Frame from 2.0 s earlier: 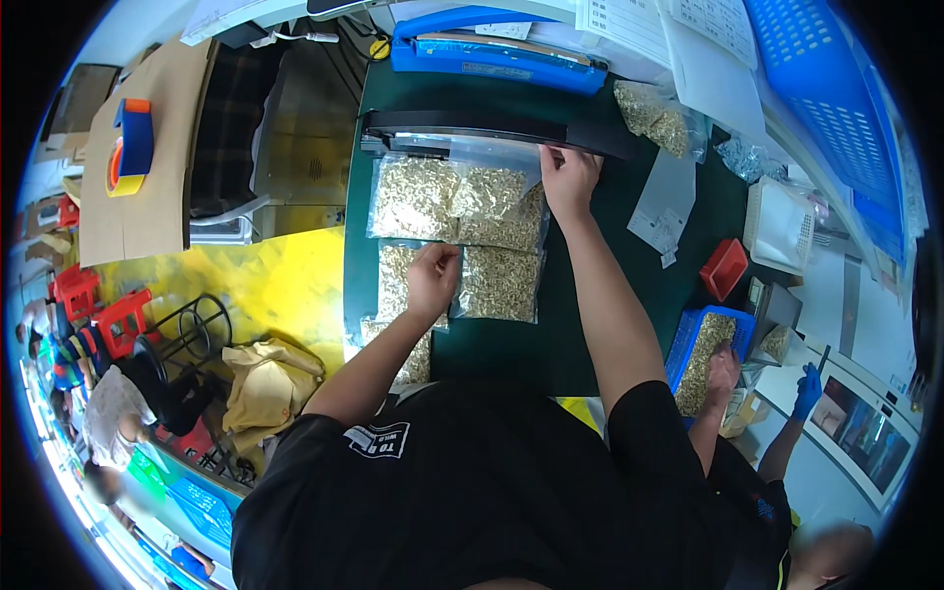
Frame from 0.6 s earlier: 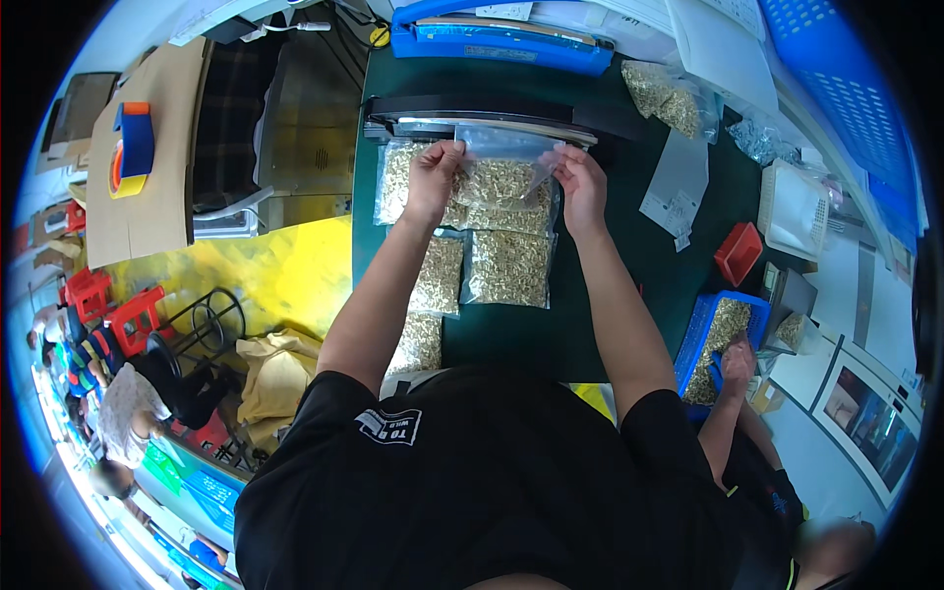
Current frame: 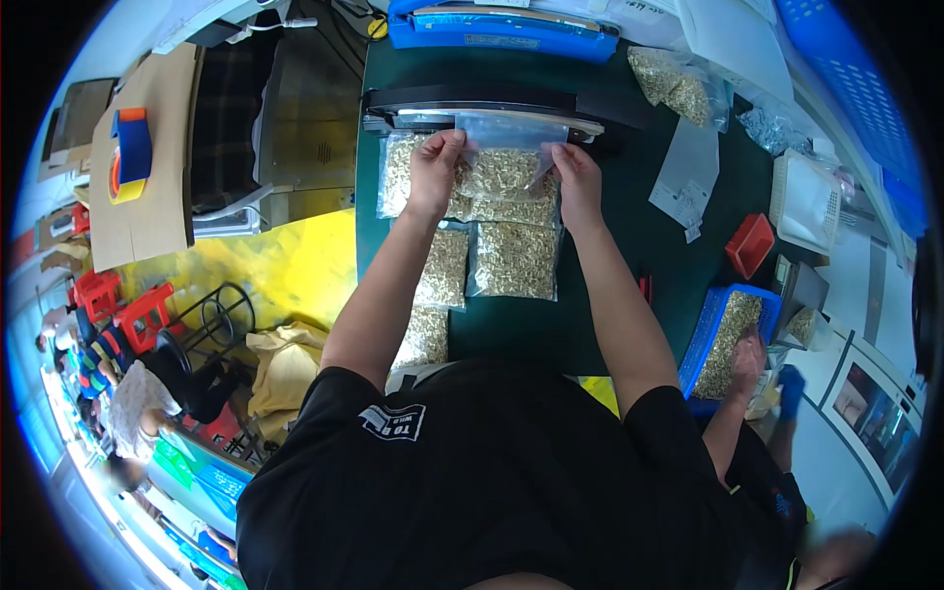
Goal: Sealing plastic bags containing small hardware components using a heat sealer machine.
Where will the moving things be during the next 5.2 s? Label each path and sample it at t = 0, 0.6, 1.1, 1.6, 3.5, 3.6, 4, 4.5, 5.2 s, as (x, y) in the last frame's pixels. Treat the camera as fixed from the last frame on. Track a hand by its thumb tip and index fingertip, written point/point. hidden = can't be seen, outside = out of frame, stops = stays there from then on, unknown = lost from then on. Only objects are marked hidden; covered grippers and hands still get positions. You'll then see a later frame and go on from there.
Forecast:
left hand: (461, 131)/(471, 138) (457, 118)/(462, 120) (517, 62)/(509, 62) (524, 81)/(524, 75) (463, 84)/(466, 76) (451, 97)/(453, 90) (461, 247)/(465, 243) (468, 246)/(470, 241) (470, 245)/(474, 241)
right hand: (555, 145)/(547, 143) (553, 131)/(546, 132) (550, 131)/(540, 133) (547, 133)/(538, 134) (561, 149)/(565, 139) (564, 151)/(569, 140) (566, 146)/(569, 139) (568, 117)/(579, 108) (569, 131)/(575, 126)

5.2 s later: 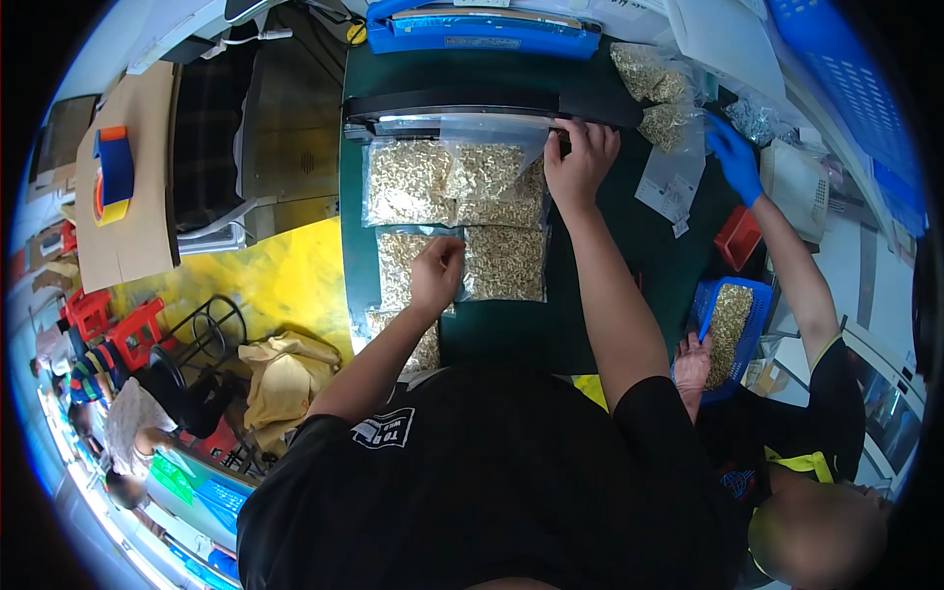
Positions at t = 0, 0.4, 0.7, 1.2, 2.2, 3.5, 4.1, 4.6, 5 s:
clear bag of brass parts: (490, 162) (490, 162) (487, 161) (491, 164) (494, 328) (486, 330) stops
clear bag of brass parts: (671, 127) (671, 127) (671, 127) (671, 127) (671, 127) (671, 127) (671, 133) (603, 237) (500, 187)
left hand: (458, 249)/(461, 245) (459, 247)/(462, 245) (452, 223)/(455, 218) (455, 135)/(457, 138) (451, 324)/(454, 325) (505, 349)/(512, 332) (493, 310)/(495, 299) (505, 294)/(508, 284) (470, 256)/(473, 248)
right hand: (554, 131)/(560, 125) (545, 126)/(547, 123) (531, 133)/(536, 131) (545, 142)/(537, 145) (536, 319)/(532, 320) (667, 193)/(667, 191) (671, 130)/(677, 137) (611, 224)/(612, 240) (509, 195)/(519, 206)

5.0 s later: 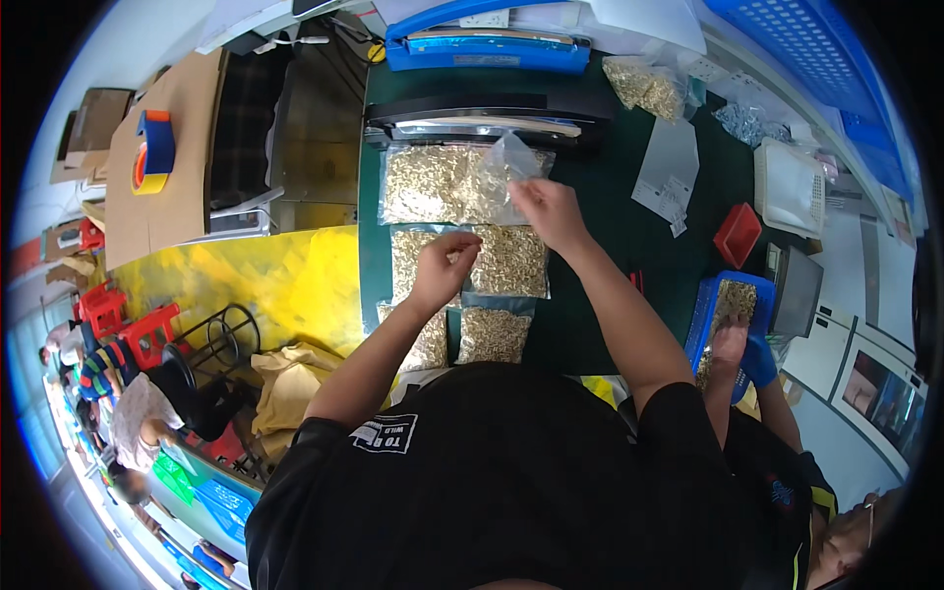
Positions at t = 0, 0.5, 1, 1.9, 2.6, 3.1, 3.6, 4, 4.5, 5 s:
clear bag of brass parts: (499, 177) (511, 177) (490, 179) (490, 180) (494, 184) (491, 184) (488, 183) (489, 161) stops
left hand: (475, 249)/(477, 243) (500, 170)/(484, 144) (457, 177)/(458, 166) (473, 184)/(476, 167) (448, 168)/(453, 173) (451, 161)/(456, 172) (453, 158)/(455, 169) (449, 132)/(455, 141) (453, 119)/(453, 132) (448, 117)/(448, 130)
right hand: (509, 189)/(519, 200) (529, 180)/(529, 179) (527, 163)/(526, 160) (515, 180)/(515, 163) (541, 164)/(529, 166) (531, 159)/(528, 170) (528, 157)/(527, 166) (534, 134)/(538, 128) (531, 121)/(540, 120) (535, 119)/(543, 121)

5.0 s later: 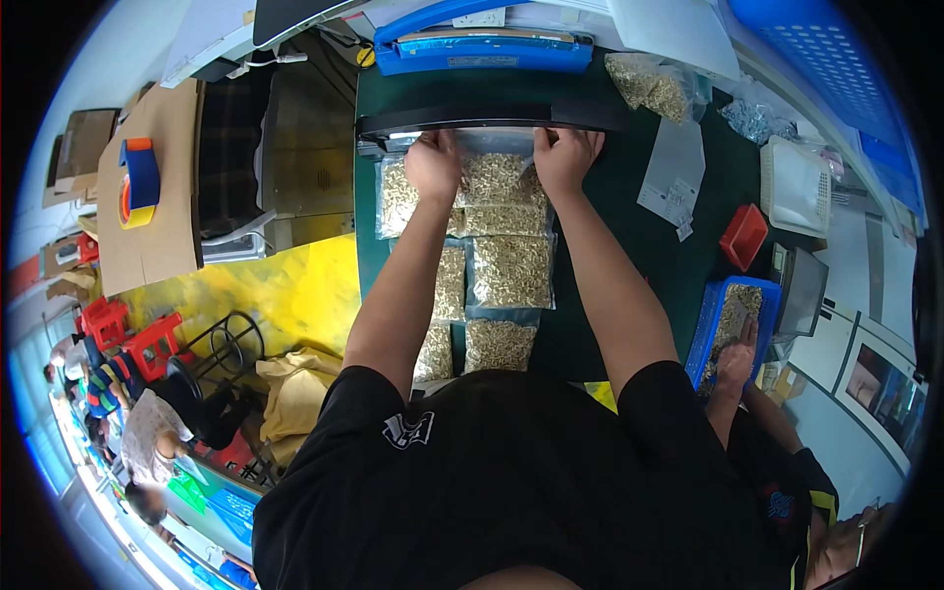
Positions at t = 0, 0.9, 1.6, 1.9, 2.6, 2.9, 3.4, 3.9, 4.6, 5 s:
left hand: (447, 126)/(447, 138) (449, 119)/(436, 120) (534, 106)/(497, 124) (514, 101)/(496, 117) (507, 99)/(488, 114) (503, 99)/(485, 114) (506, 92)/(490, 96) (439, 273)/(439, 257) (455, 288)/(451, 254) (458, 287)/(452, 254)
right hand: (539, 126)/(546, 127) (529, 137)/(543, 130) (559, 146)/(579, 128) (600, 225)/(608, 209) (573, 244)/(578, 226) (572, 244)/(577, 227) (571, 242)/(576, 224) (573, 240)/(578, 223) (579, 241)/(583, 225) (571, 161)/(577, 151)

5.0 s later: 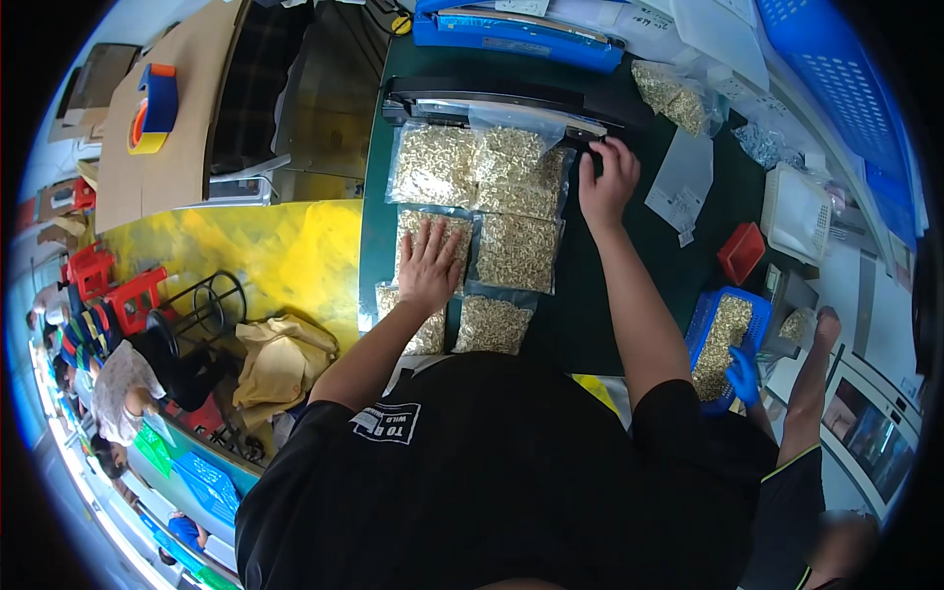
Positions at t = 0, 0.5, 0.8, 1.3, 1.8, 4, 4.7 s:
clear bag of brass parts: (513, 147) (513, 147) (510, 149) (515, 151) (516, 170) (568, 333) (568, 333)
left hand: (458, 262)/(458, 229) (457, 265)/(458, 230) (457, 264)/(458, 229) (458, 226)/(451, 198) (484, 139)/(485, 150) (513, 295)/(509, 293) (489, 274)/(487, 272)
right hand: (589, 153)/(595, 144) (566, 116)/(575, 110) (551, 138)/(558, 134) (553, 138)/(549, 137) (564, 158)/(555, 166) (633, 216)/(637, 213) (703, 113)/(708, 121)

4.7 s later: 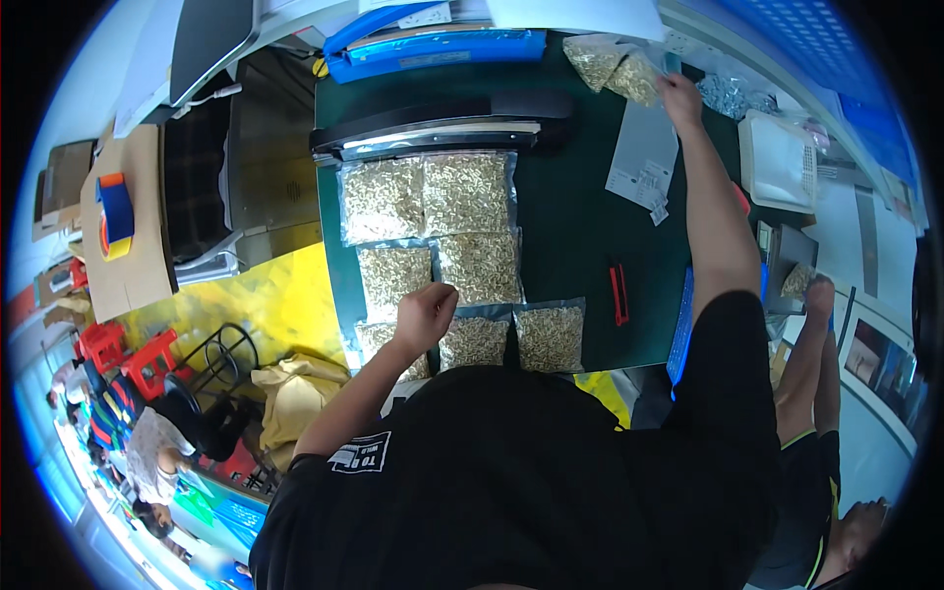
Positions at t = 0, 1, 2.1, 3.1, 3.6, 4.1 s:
clear bag of brass parts: (639, 78) (451, 194) (455, 193) (457, 186) (462, 194) (463, 196)
left hand: (457, 295)/(455, 293) (440, 240)/(445, 240) (419, 188)/(417, 173) (435, 197)/(439, 171) (416, 176)/(423, 180) (413, 180)/(417, 181)
right hand: (658, 77)/(666, 84) (488, 181)/(491, 206) (499, 180)/(495, 180) (494, 189)/(483, 164) (513, 168)/(503, 169) (512, 167)/(508, 171)

